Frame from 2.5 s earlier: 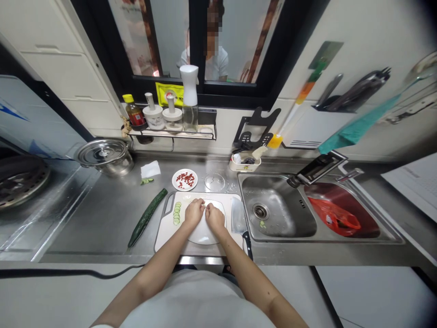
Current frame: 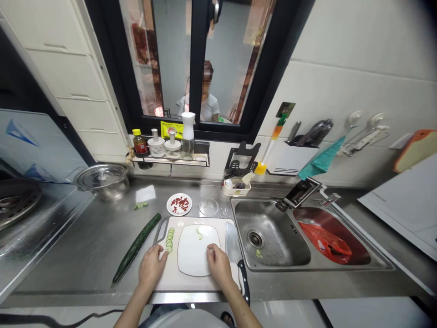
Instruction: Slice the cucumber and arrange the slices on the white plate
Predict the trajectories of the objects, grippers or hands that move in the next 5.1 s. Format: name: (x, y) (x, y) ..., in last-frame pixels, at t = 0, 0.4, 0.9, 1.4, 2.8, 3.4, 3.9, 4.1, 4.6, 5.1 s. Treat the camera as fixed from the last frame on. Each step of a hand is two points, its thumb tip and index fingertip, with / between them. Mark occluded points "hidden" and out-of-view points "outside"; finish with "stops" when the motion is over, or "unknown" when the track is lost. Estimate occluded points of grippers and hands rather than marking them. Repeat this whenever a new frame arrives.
thin cucumber slice: (169, 250) (169, 249) (166, 249) (188, 251) (191, 257) (191, 257) (193, 254) (194, 253) (198, 236) (198, 233)
left hand: (165, 251)/(163, 251) (167, 251)/(165, 252) (165, 250)/(165, 249) (189, 250)/(187, 251) (190, 255)/(191, 248) (194, 256)/(191, 245) (194, 253)/(192, 246) (194, 252)/(190, 249) (194, 239)/(194, 237) (194, 234)/(195, 233)
right hand: (210, 250)/(207, 249) (209, 252)/(205, 253) (208, 253)/(204, 254) (190, 254)/(188, 253) (194, 258)/(193, 262) (193, 257)/(195, 264) (194, 255)/(196, 261) (196, 252)/(197, 256) (203, 235)/(201, 237) (203, 230)/(201, 232)

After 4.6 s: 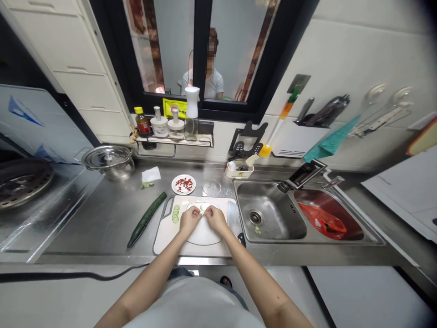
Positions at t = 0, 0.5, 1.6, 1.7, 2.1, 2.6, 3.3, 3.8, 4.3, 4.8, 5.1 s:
left hand: (200, 215)/(199, 213) (199, 211)/(200, 210) (200, 216)/(203, 211) (200, 215)/(204, 211) (200, 214)/(204, 211) (200, 214)/(203, 211) (199, 214)/(203, 212) (199, 214)/(203, 211) (199, 214)/(203, 212) (198, 211)/(202, 211) (186, 211)/(190, 208)

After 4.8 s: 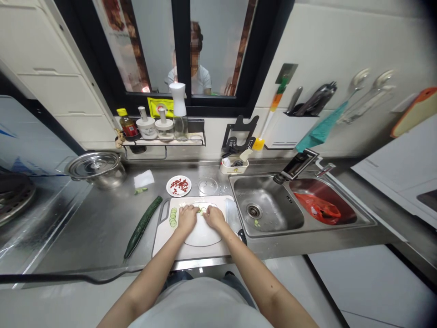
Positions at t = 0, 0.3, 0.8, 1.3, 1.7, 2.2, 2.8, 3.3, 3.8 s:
thin cucumber slice: (173, 224) (173, 224) (173, 224) (173, 223) (174, 220) (193, 207) (200, 206) stops
left hand: (195, 212)/(200, 211) (183, 214)/(187, 210) (172, 226)/(169, 223) (172, 224)/(171, 224) (173, 223)/(174, 221) (192, 206)/(191, 204) (199, 205)/(194, 200) (200, 204)/(199, 202) (202, 207)/(196, 199)
right hand: (205, 212)/(207, 212) (209, 216)/(208, 218) (216, 223)/(215, 228) (217, 225)/(216, 230) (217, 225)/(216, 230) (208, 208)/(207, 211) (203, 204)/(201, 206) (206, 206)/(203, 209) (206, 209)/(204, 212)

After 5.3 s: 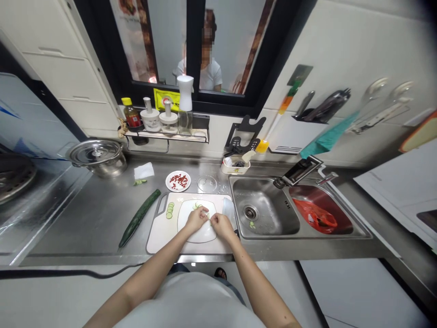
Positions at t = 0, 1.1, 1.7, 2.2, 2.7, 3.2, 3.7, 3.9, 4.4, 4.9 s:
left hand: (206, 218)/(208, 212) (207, 215)/(208, 214) (207, 214)/(209, 213) (207, 214)/(208, 215) (208, 215)/(209, 214) (206, 222)/(208, 224) (186, 223)/(188, 224) (169, 220)/(170, 219) (169, 215)/(166, 215) (171, 213)/(169, 214)
right hand: (213, 219)/(211, 221) (212, 223)/(210, 221) (213, 221)/(211, 220) (212, 221)/(212, 222) (214, 222)/(212, 216) (212, 224)/(209, 219) (205, 229)/(201, 224) stops

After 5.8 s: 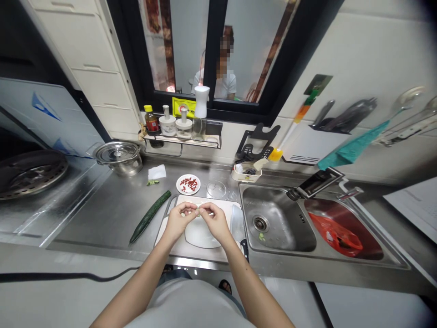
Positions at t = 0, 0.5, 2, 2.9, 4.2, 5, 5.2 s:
thin cucumber slice: (198, 210) (203, 210) (202, 208) (214, 216) (216, 219) stops
left hand: (199, 210)/(196, 209) (200, 204)/(202, 207) (203, 209)/(200, 198) (213, 216)/(209, 213) (214, 224)/(216, 225) stops
right hand: (201, 209)/(199, 209) (207, 206)/(206, 208) (205, 210)/(205, 214) (217, 215)/(217, 216) (220, 219)/(219, 220) (224, 219)/(223, 220) (224, 219)/(222, 220)

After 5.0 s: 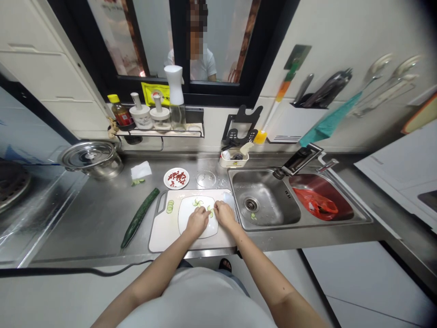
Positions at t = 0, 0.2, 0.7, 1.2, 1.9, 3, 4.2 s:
thin cucumber slice: (169, 210) (169, 210) (169, 210) (169, 210) (169, 210) (169, 209) (184, 202)
left hand: (206, 216)/(211, 213) (206, 217)/(210, 213) (205, 216)/(211, 213) (205, 215)/(209, 212) (205, 217)/(211, 213) (167, 210)/(165, 208) (182, 201)/(180, 201)
right hand: (217, 207)/(215, 208) (217, 207)/(215, 208) (217, 207)/(215, 208) (218, 206)/(216, 206) (216, 209)/(214, 210) (214, 218)/(210, 219) (199, 206)/(196, 204)

